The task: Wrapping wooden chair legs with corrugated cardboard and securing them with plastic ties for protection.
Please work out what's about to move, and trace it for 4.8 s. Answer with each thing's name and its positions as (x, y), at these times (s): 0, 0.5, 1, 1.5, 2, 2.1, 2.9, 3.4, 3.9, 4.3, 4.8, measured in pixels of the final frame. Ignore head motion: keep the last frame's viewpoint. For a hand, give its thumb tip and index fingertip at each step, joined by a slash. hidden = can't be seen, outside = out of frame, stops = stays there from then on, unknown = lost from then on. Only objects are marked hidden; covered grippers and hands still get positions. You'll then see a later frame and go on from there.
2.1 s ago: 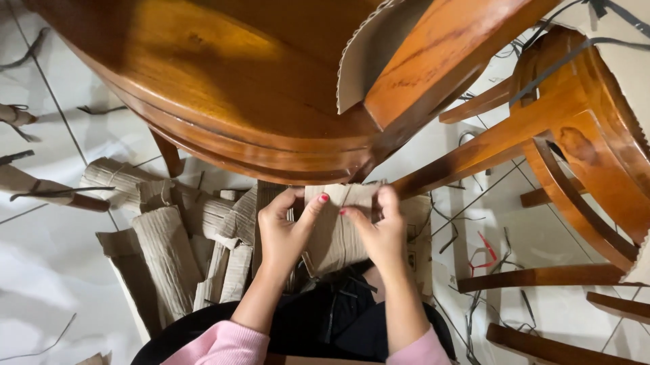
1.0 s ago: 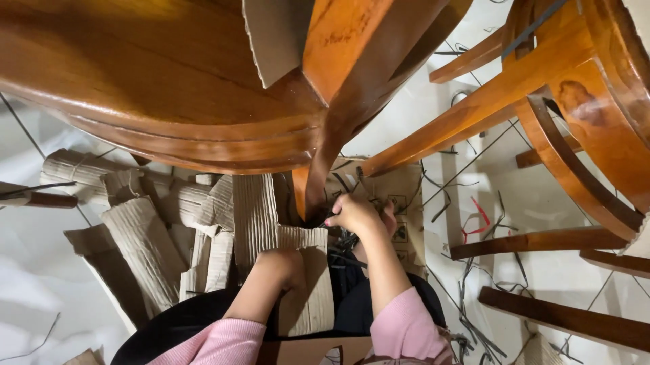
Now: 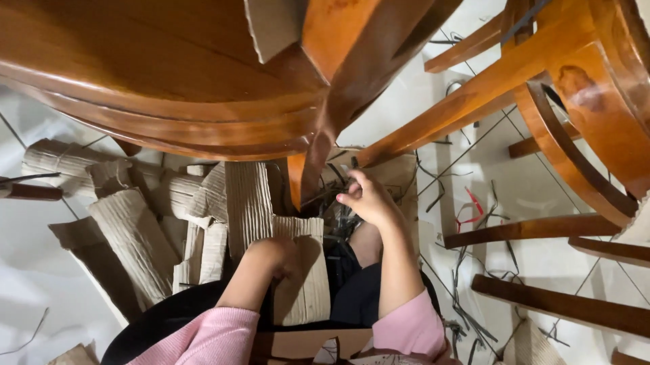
corrugated cardboard sheet: (304, 270) (306, 269) (309, 271) (332, 244) (323, 188) (319, 184) (298, 194) (301, 204) (294, 204) (287, 207) (291, 195)
frayed grey plastic tie: hidden (343, 246) (367, 196) (383, 143) (365, 142) (362, 139) (326, 150) (331, 158) (260, 178) (231, 177) (295, 169)
left hand: (289, 279)/(281, 278) (290, 277)/(281, 275) (297, 280)/(287, 276) (310, 239)/(303, 230) (297, 188)/(287, 181) (296, 182)/(285, 174) (286, 159)/(281, 155) (295, 169)/(298, 161) (283, 167)/(279, 165) (285, 172)/(285, 181) (296, 173)/(305, 177)
right hand: (340, 199)/(349, 177) (327, 237)/(329, 238) (399, 176)/(384, 181) (393, 160)/(384, 157) (371, 154)/(366, 155) (363, 152)/(362, 151) (329, 163)/(330, 149) (297, 174)/(315, 151) (300, 165)/(316, 151) (293, 163)/(309, 155) (315, 158)/(304, 167)

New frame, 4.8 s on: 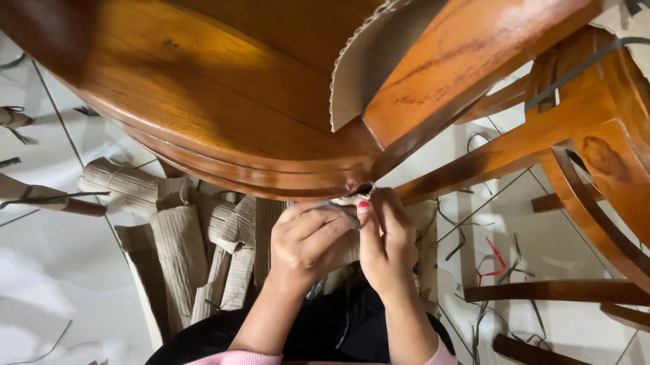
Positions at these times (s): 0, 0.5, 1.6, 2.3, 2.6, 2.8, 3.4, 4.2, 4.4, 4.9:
corrugated cardboard sheet: (345, 246) (350, 253) (353, 235) stops
frayed grey plastic tie: (345, 213) (366, 204) (361, 239) (368, 237) (372, 225) (378, 223) (372, 222) (347, 207) (352, 206) (345, 198)
left hand: (347, 219)/(355, 222) (365, 246)/(371, 212) (353, 226)/(363, 232) (362, 255)/(368, 237) (363, 255)/(368, 239) (363, 257)/(370, 242) (354, 233)/(361, 230) (315, 195)/(326, 197) (309, 189)/(323, 198) (333, 205)/(322, 195)
right hand: (366, 203)/(352, 209) (359, 249)/(357, 240) (368, 217)/(367, 217) (367, 232)/(360, 211) (357, 240)/(359, 221) (358, 231)/(364, 222) (386, 230)/(393, 228) (375, 250)/(373, 254) (390, 223)/(388, 235) (363, 198)/(373, 216)

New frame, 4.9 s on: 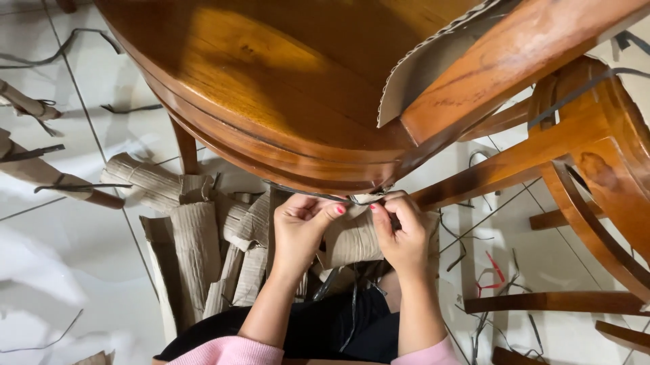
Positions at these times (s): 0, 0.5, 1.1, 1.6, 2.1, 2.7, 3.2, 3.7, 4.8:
corrugated cardboard sheet: (352, 236) (352, 236) (352, 236) (352, 236) (352, 236) (352, 236) (352, 236) (352, 236) (394, 223)
frayed grey plastic tie: (355, 201) (374, 205) (378, 212) (347, 197) (376, 206) (384, 196) (387, 201) (444, 208) (444, 208)
left hand: (343, 206)/(333, 197) (361, 210)/(359, 210) (368, 220)/(364, 212) (368, 216)/(352, 204) (362, 216)/(338, 216) (356, 212)/(328, 177) (335, 202)/(329, 206) (315, 227)/(317, 213) (349, 254)/(343, 244)
right hand: (373, 201)/(382, 219) (381, 216)/(395, 231) (397, 236)/(396, 214) (378, 209)/(368, 210) (364, 209)/(363, 210) (365, 217)/(368, 211) (385, 206)/(380, 208) (414, 237)/(420, 212) (370, 258)/(383, 237)

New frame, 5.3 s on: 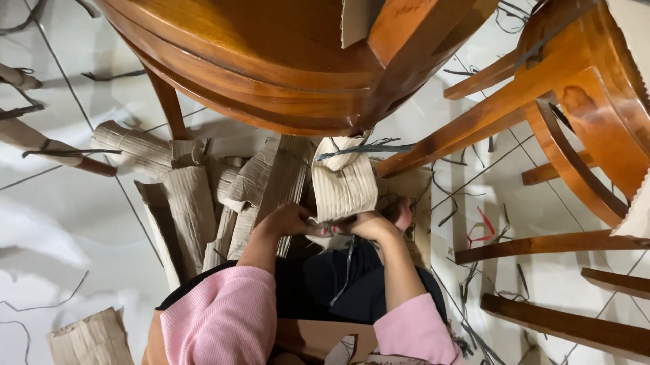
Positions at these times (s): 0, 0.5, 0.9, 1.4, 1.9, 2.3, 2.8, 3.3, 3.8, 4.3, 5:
corrugated cardboard sheet: (344, 185) (332, 183) (326, 177) (327, 176) (303, 178) (264, 168) stops
thin grey plastic tie: (348, 268) (348, 268) (348, 268) (368, 238) (324, 194) (320, 199) (325, 220) (318, 204) (331, 204) (336, 197) (314, 200)
left hand: (321, 232)/(308, 225) (314, 227)/(306, 202) (314, 219)/(291, 199) (327, 212)/(307, 195) (315, 196)/(291, 175) (297, 207)/(284, 192) (287, 244)/(292, 243) (263, 240)/(270, 245) (308, 189)/(315, 187) (300, 176)/(305, 173) (273, 201)/(277, 194)
right hand: (332, 226)/(349, 216) (325, 225)/(338, 205) (336, 208)/(341, 205) (357, 205)/(357, 199) (342, 186)/(345, 179) (329, 173)/(337, 166) (340, 190)/(342, 180) (338, 156)/(341, 148) (363, 149)/(359, 146) (335, 181)/(339, 177) (294, 197)/(293, 192)

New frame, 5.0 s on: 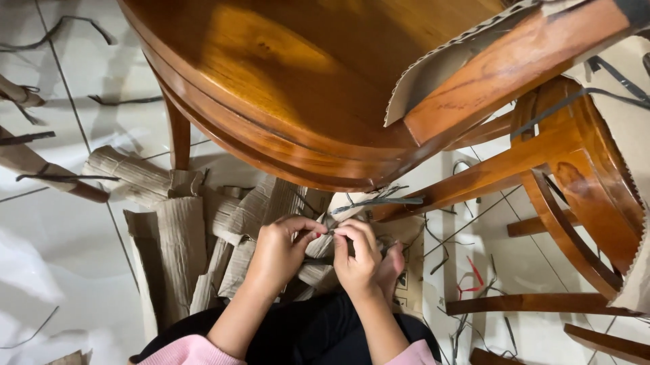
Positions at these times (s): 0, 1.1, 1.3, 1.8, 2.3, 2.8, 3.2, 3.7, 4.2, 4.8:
thin grey plastic tie: (330, 231) (339, 243) (342, 238) (346, 239) (343, 238) (336, 236) (338, 221) (322, 231) (336, 223) (353, 229)
left hand: (316, 237)/(321, 230) (321, 237)/(330, 228) (324, 235)/(332, 226) (331, 244)/(337, 232) (333, 245)/(335, 239) (331, 244)/(330, 229) (336, 233)/(338, 228) (306, 216)/(323, 225) (307, 199)/(315, 211) (338, 216)/(348, 223)
right hand: (335, 235)/(338, 231) (337, 244)/(339, 239) (351, 243)/(357, 240) (340, 248)/(338, 248) (347, 238)/(351, 235) (342, 238)/(340, 239) (338, 235)/(339, 239) (316, 250)/(329, 256) (355, 232)/(363, 237) (364, 246)/(371, 245)

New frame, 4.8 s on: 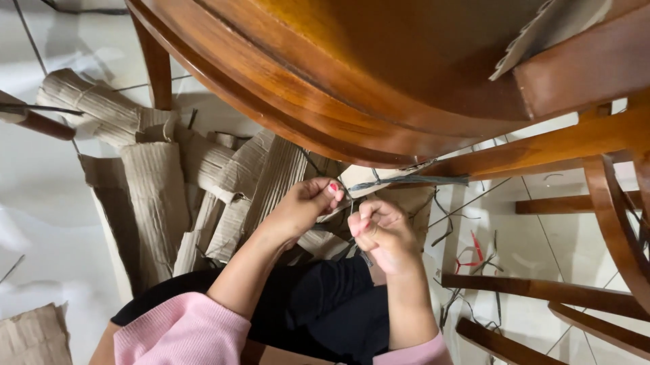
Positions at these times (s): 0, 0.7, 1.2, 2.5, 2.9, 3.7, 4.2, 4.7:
thin grey plastic tie: (349, 200) (359, 207) (360, 199) (357, 194) (350, 196) (343, 183) (342, 189) (353, 196)
left hand: (335, 185)/(344, 194) (341, 177)/(347, 190) (345, 180)/(351, 192) (347, 212)/(348, 198) (341, 197)/(347, 205) (338, 193)/(333, 158) (339, 194)/(323, 150) (346, 201)/(332, 173)
right hand: (359, 218)/(366, 218) (338, 216)/(358, 205) (347, 198)/(359, 200) (349, 207)/(348, 205) (357, 205)/(343, 202) (352, 192)/(344, 195) (352, 191)/(344, 193) (356, 202)/(355, 199)

